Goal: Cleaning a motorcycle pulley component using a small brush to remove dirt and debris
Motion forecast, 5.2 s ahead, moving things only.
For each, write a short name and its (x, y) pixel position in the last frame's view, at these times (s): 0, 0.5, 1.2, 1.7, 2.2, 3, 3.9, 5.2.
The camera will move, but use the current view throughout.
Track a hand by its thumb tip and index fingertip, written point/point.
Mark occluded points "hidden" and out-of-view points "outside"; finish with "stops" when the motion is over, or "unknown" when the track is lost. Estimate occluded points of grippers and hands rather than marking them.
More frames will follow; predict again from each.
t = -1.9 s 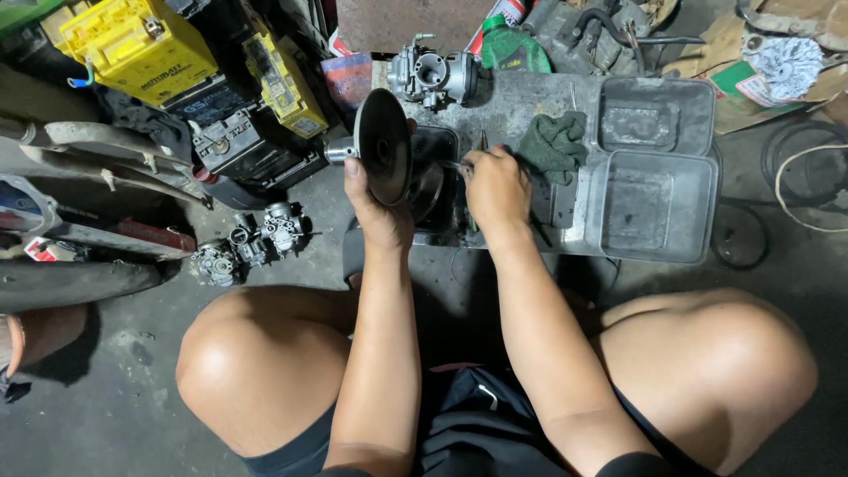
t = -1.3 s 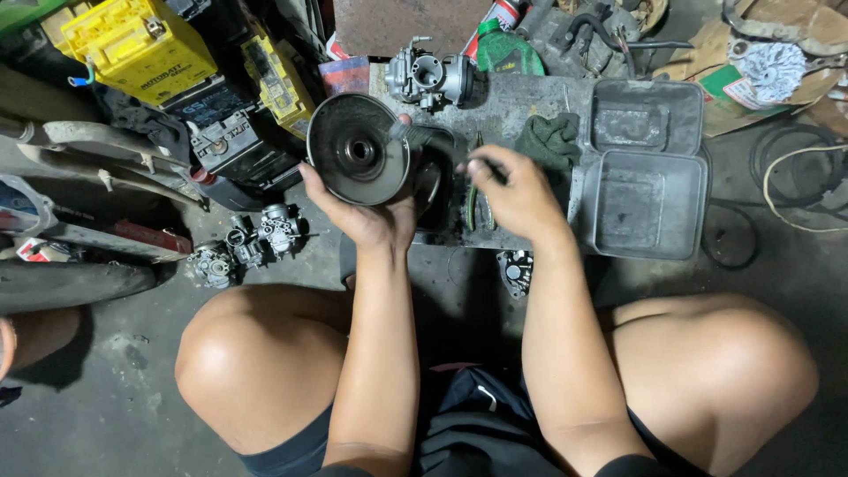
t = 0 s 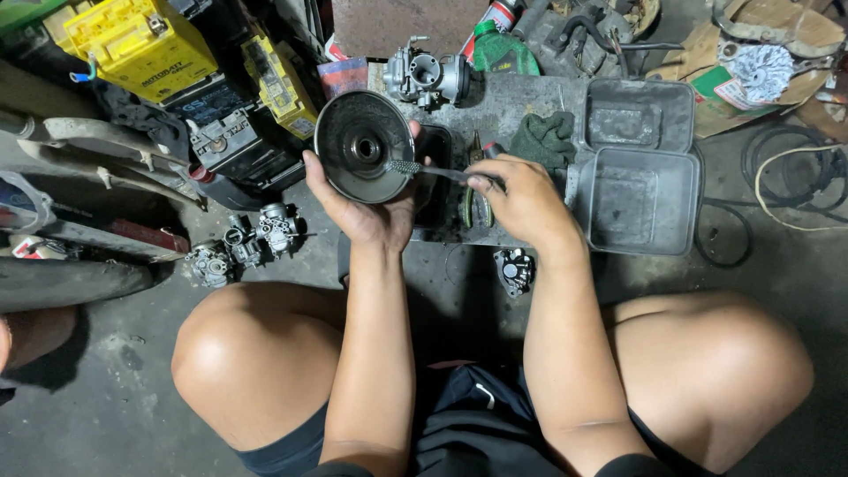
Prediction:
round metal pulley half: (364, 147) (378, 148) (384, 150) (389, 149) (377, 148) (365, 150) (381, 149) (374, 147)
small green-handled brush: (444, 172) (437, 193) (406, 194) (406, 187) (405, 192) (442, 166) (458, 173) (444, 139)
left hand: (297, 156)/(357, 122) (308, 153)/(369, 122) (302, 146)/(384, 113) (311, 154)/(379, 118) (309, 159)/(365, 116) (297, 153)/(349, 117) (353, 155)/(366, 118) (309, 150)/(370, 122)
right hand: (476, 179)/(466, 177) (470, 193)/(460, 196) (438, 206)/(427, 214) (438, 197)/(429, 200) (435, 201)/(427, 205) (469, 177)/(467, 172) (456, 177)/(456, 172) (471, 158)/(465, 148)

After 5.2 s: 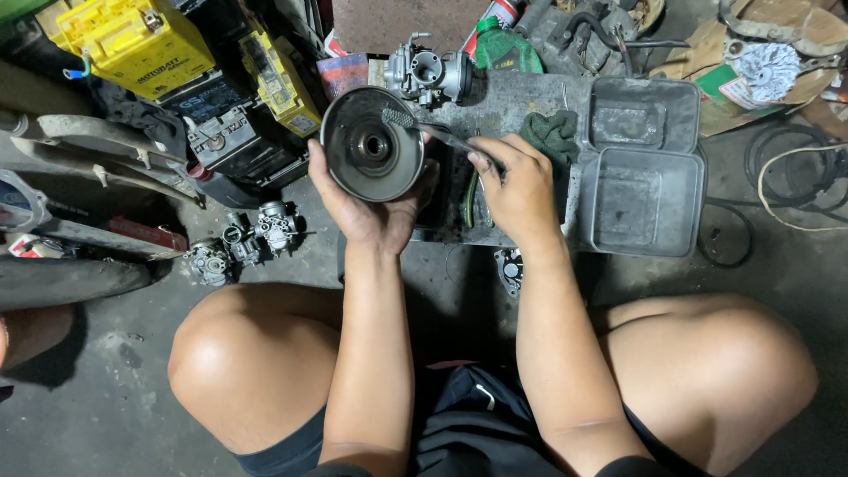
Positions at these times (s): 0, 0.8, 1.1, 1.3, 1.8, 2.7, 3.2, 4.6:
small green-handled brush: (444, 136) (446, 129) (448, 155) (447, 173) (433, 157) (432, 190) (436, 155) (439, 174)
left hand: (306, 148)/(368, 119) (312, 138)/(385, 119) (300, 151)/(349, 120) (289, 147)/(339, 110) (303, 155)/(342, 120) (287, 161)/(336, 113) (286, 161)/(336, 111) (320, 157)/(346, 116)
right hand: (471, 156)/(465, 146) (473, 151)/(471, 140) (479, 176)/(472, 167) (480, 194)/(471, 185) (460, 184)/(453, 171) (463, 211)/(454, 205) (467, 177)/(460, 165) (462, 208)/(459, 202)

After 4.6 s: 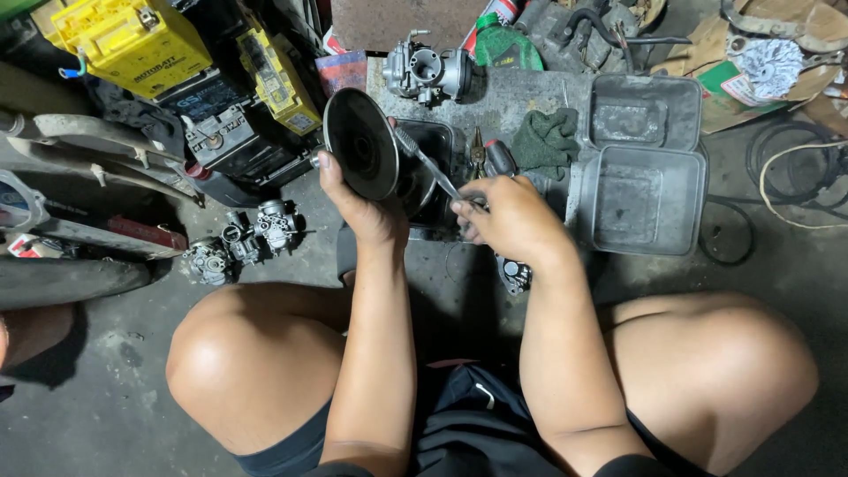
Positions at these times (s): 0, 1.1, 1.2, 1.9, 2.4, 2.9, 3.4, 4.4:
round metal pulley half: (360, 144) (354, 143) (354, 143) (352, 146) (347, 148) (352, 145) (358, 146) (388, 145)
small green-handled brush: (437, 172) (465, 160) (459, 162) (453, 138) (415, 180) (424, 179) (422, 193) (426, 194)
left hand: (316, 156)/(343, 114) (299, 155)/(329, 106) (302, 155)/(332, 106) (284, 163)/(331, 108) (279, 171)/(327, 117) (287, 161)/(326, 113) (295, 160)/(334, 117) (315, 153)/(367, 110)
right hand: (461, 207)/(458, 201) (485, 173)/(481, 165) (475, 174)/(473, 166) (475, 154)/(466, 153) (449, 186)/(445, 188) (459, 190)/(454, 191) (456, 200)/(449, 198) (455, 206)/(448, 203)

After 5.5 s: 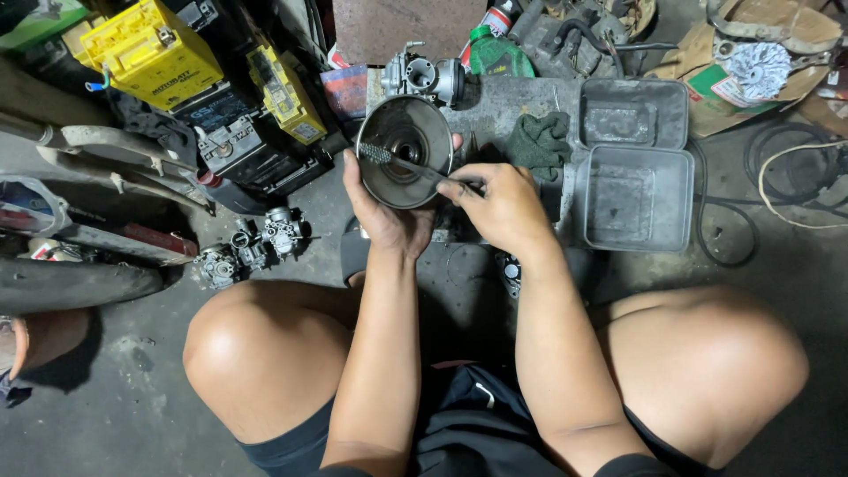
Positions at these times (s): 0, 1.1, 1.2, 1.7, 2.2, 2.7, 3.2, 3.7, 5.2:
round metal pulley half: (404, 152) (406, 154) (404, 154) (402, 152) (402, 155) (392, 156) (401, 154) (394, 152) (358, 151)
small green-handled brush: (421, 170) (428, 158) (432, 146) (422, 158) (422, 166) (448, 140) (442, 152) (438, 164) (500, 150)
left hand: (331, 145)/(394, 117) (337, 145)/(397, 121) (336, 147)/(392, 127) (332, 145)/(392, 123) (328, 148)/(391, 128) (320, 149)/(386, 125) (330, 147)/(394, 125) (325, 143)/(393, 119) (295, 157)/(361, 123)
right hand: (448, 188)/(446, 190) (448, 170)/(455, 169) (453, 164)/(463, 162) (438, 171)/(462, 162) (445, 176)/(465, 167) (469, 161)/(485, 160) (456, 167)/(478, 163) (462, 178)/(482, 170) (500, 155)/(517, 160)

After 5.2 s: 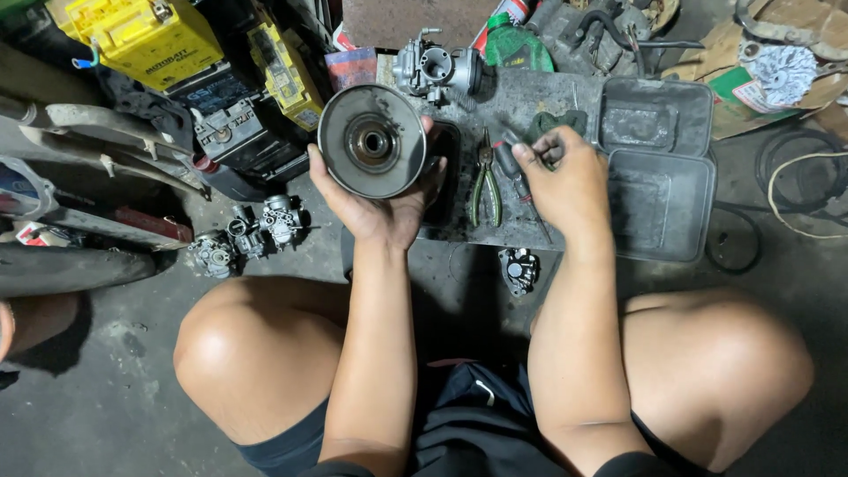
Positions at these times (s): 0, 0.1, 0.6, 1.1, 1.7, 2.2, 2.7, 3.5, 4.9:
round metal pulley half: (372, 142) (367, 142) (361, 144) (361, 144) (381, 142) (394, 143) (396, 146) (409, 146) (417, 148)
small green-handled brush: (519, 144) (492, 146) (461, 164) (482, 146) (459, 163) (451, 163) (462, 172) (461, 172) (471, 147)
left hand: (305, 147)/(376, 111) (302, 148)/(366, 112) (300, 147)/(361, 122) (299, 145)/(360, 120) (317, 144)/(377, 117) (323, 139)/(392, 111) (327, 142)/(395, 113) (336, 140)/(396, 110) (348, 140)/(414, 122)
right hand: (519, 150)/(536, 156) (515, 163)/(525, 165) (469, 173)/(477, 169) (488, 150)/(497, 154) (491, 171)/(489, 166) (485, 175)/(481, 178) (497, 181)/(489, 183) (499, 182)/(493, 182) (487, 159)/(507, 160)

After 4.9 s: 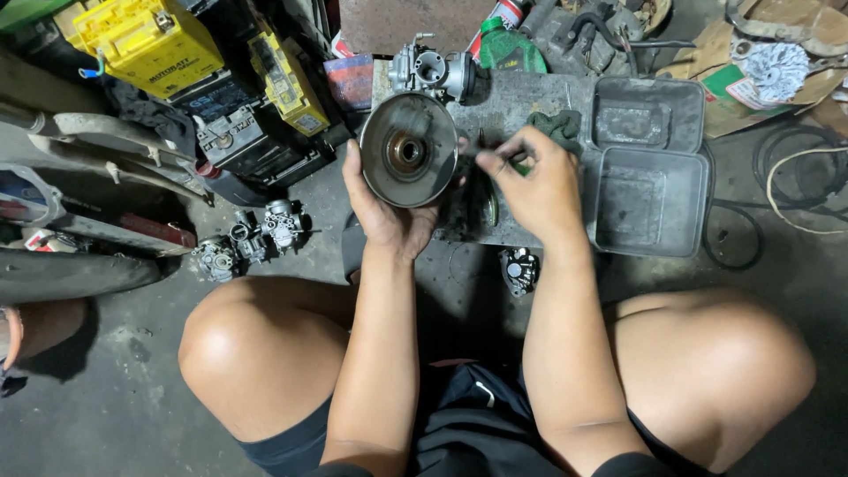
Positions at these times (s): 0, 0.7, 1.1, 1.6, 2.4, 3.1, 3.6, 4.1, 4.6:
round metal pulley half: (409, 150) (395, 148) (401, 149) (387, 148) (377, 146) (359, 147) (355, 149) (363, 149) (356, 149)
small green-handled brush: (464, 148) (475, 152) (470, 139) (473, 157) (456, 162) (444, 167) (433, 183) (455, 154) (471, 163)
left hand: (341, 142)/(406, 124) (329, 145)/(383, 123) (334, 138)/(390, 113) (322, 146)/(373, 114) (305, 149)/(361, 107) (291, 163)/(336, 113) (291, 168)/(322, 115) (306, 167)/(334, 122) (306, 164)/(333, 121)
right hand: (479, 160)/(499, 160) (498, 166)/(517, 169) (487, 151)/(507, 160) (499, 170)/(513, 171) (478, 169)/(496, 168) (471, 177)/(491, 180) (462, 190)/(481, 193) (476, 168)/(496, 169) (486, 176)/(497, 177)

